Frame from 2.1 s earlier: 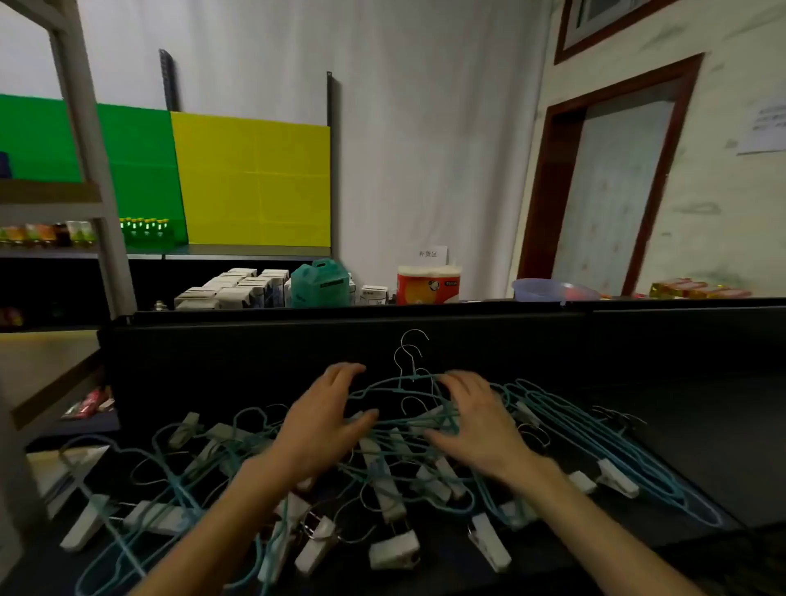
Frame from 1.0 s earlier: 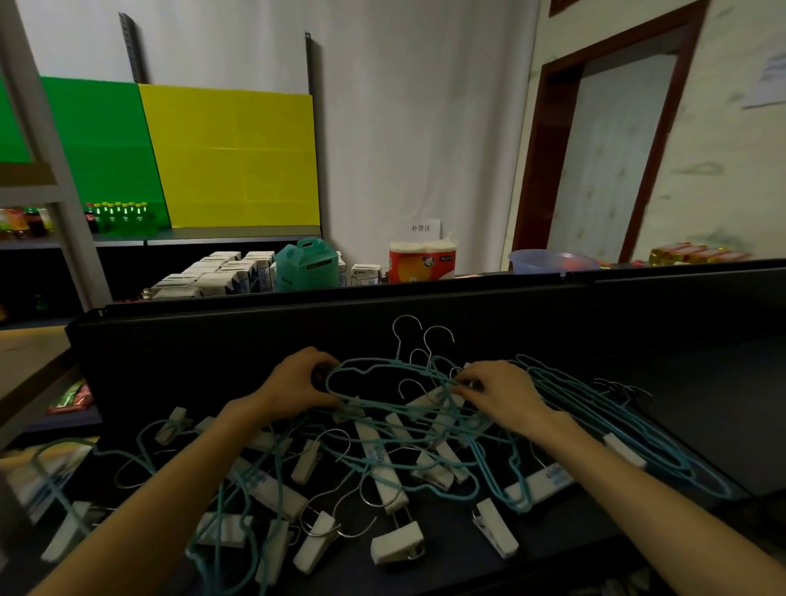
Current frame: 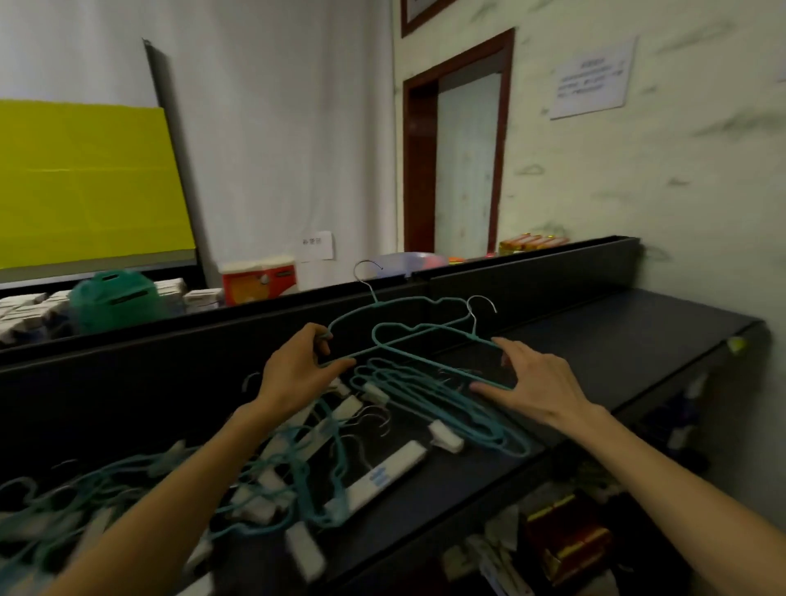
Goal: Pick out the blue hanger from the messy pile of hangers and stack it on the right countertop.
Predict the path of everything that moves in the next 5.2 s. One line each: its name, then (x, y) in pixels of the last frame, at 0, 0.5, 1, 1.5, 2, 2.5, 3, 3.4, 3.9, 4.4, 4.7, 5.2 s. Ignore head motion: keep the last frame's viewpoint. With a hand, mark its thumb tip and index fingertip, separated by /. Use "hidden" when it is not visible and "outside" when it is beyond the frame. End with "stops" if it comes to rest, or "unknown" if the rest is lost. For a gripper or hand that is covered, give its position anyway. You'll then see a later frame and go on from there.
blue wire hanger: (395, 323) (601, 315) (651, 308) (659, 298) (656, 302) (650, 305) (649, 305) (642, 309) stops
blue wire hanger: (451, 353) (670, 332) (707, 308) (665, 281) (646, 299) (651, 304) (650, 304) (642, 307) stops
left hand: (362, 357)/(340, 337) (582, 333)/(553, 321) (642, 311)/(617, 313) (657, 306)/(626, 305) (663, 309)/(620, 295) (658, 307)/(626, 304) (660, 306)/(626, 306) (639, 308)/(607, 307) (547, 374)/(505, 381) (349, 500)/(290, 524) (155, 517)/(76, 545) outside
right hand: (483, 383)/(502, 330) (691, 359)/(710, 329) (730, 319)/(740, 294) (689, 292)/(683, 273) (669, 303)/(647, 288) (668, 306)/(640, 294) (665, 306)/(639, 293) (655, 296)/(643, 279) (575, 339)/(560, 312) (428, 413)/(402, 371) (255, 438)/(234, 399) (19, 541)/(10, 489)

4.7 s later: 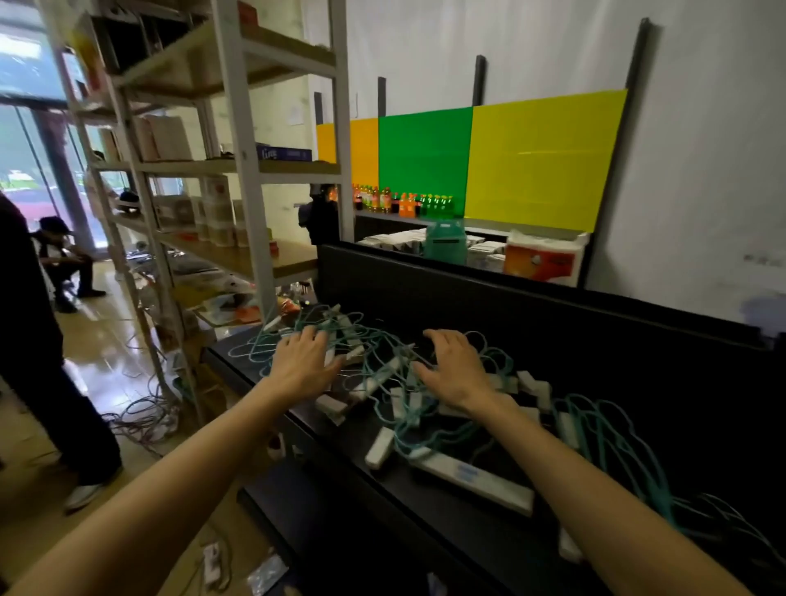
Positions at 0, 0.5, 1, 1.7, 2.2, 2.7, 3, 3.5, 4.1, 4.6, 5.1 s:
blue wire hanger: hidden (287, 335) (286, 301) (277, 303) (274, 277) (257, 290) (261, 275) (350, 285) outside outside hidden
blue wire hanger: hidden (311, 341) (293, 337) (280, 327) (280, 303) (269, 309) (274, 306) (380, 323) outside hidden hidden
left hand: (347, 355)/(326, 341) (301, 324)/(278, 310) (300, 306)/(290, 277) (291, 304)/(279, 281) (289, 273)/(273, 257) (270, 294)/(263, 278) (274, 284)/(268, 268) (377, 290)/(364, 267) outside unknown
right hand: (413, 359)/(428, 330) (330, 331)/(344, 310) (301, 321)/(320, 319) (293, 322)/(298, 333) (294, 295)/(295, 307) (284, 303)/(282, 316) (299, 301)/(294, 313) (429, 338)/(424, 356) unknown

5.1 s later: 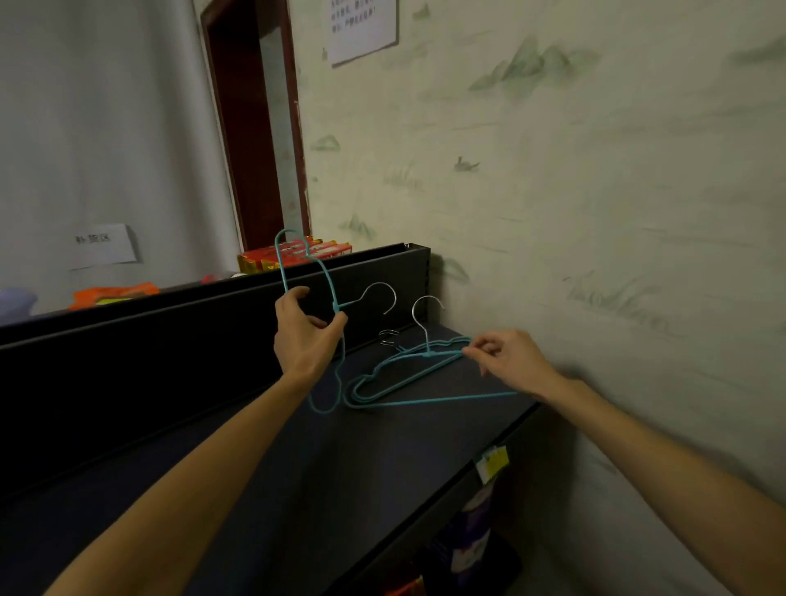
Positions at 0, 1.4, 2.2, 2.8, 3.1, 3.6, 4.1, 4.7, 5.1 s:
blue wire hanger: (312, 320) (345, 326) (363, 321) (373, 318) (398, 297) (423, 330) (421, 360) stops
blue wire hanger: (427, 377) (404, 367) (405, 368) (421, 362) stops
left hand: (344, 313)/(311, 291) (359, 330)/(336, 307) (379, 326)/(356, 301) (388, 308)/(336, 284) (375, 289)/(352, 283) (366, 341)/(366, 340) (377, 379)/(359, 364) (362, 378)/(358, 379) (338, 377)/(314, 378)
right hand: (462, 348)/(466, 354) (431, 343)/(426, 340) (430, 343)/(426, 342) (423, 335)/(417, 338) (433, 331)/(430, 325) (456, 325)/(448, 321) (450, 342)/(446, 339) (446, 343)/(443, 341) (419, 319)/(411, 312)

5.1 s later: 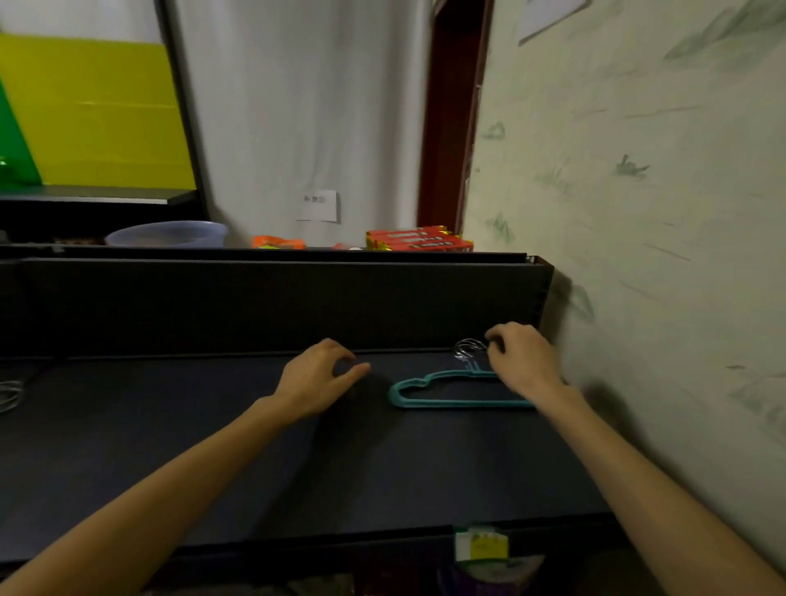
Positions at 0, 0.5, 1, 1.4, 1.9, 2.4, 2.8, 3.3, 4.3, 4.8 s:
left hand: (367, 369)/(356, 361) outside outside outside outside outside outside outside outside outside
right hand: (489, 344)/(487, 333) outside outside outside outside outside outside outside outside outside

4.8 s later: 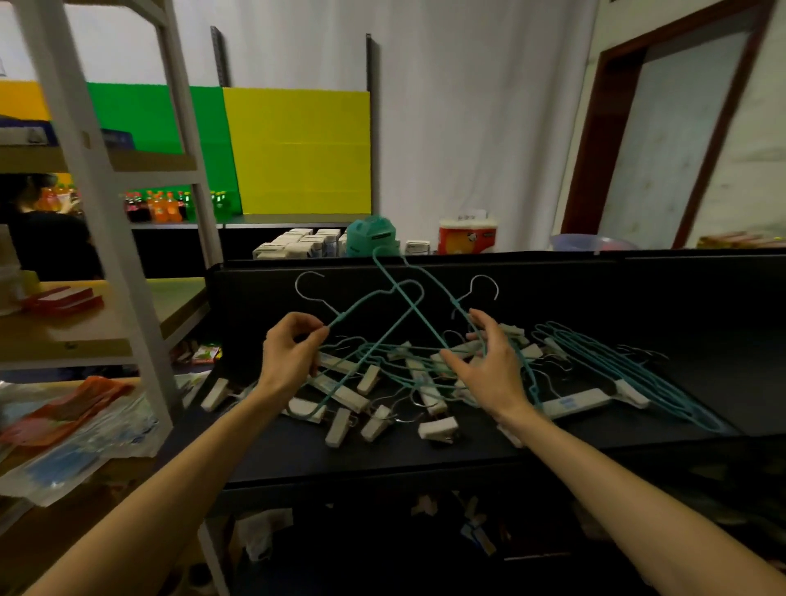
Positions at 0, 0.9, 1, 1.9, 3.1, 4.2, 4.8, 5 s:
blue wire hanger: (354, 340) outside outside outside outside outside outside outside
blue wire hanger: (452, 322) outside outside outside outside outside stops
left hand: (324, 330)/(320, 331) outside outside outside outside outside outside outside
right hand: (443, 351)/(471, 311) outside outside outside outside outside outside outside

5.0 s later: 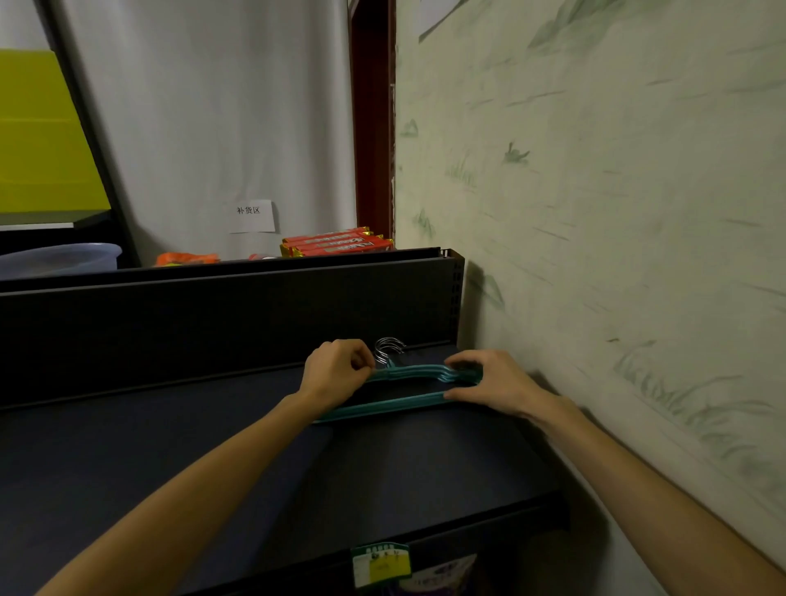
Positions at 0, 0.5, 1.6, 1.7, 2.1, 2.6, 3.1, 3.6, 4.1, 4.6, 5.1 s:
blue wire hanger: (393, 386) (389, 388) (413, 378) (413, 378) (413, 378) (413, 378) (413, 378) (413, 378) (413, 378) hidden hidden
left hand: (373, 370)/(373, 364) (359, 380)/(360, 375) (43, 458)/(68, 423) outside outside outside outside outside outside outside outside
right hand: (443, 397)/(444, 362) (449, 404)/(443, 363) (170, 442)/(202, 371) (44, 470)/(85, 392) outside outside outside outside outside outside outside

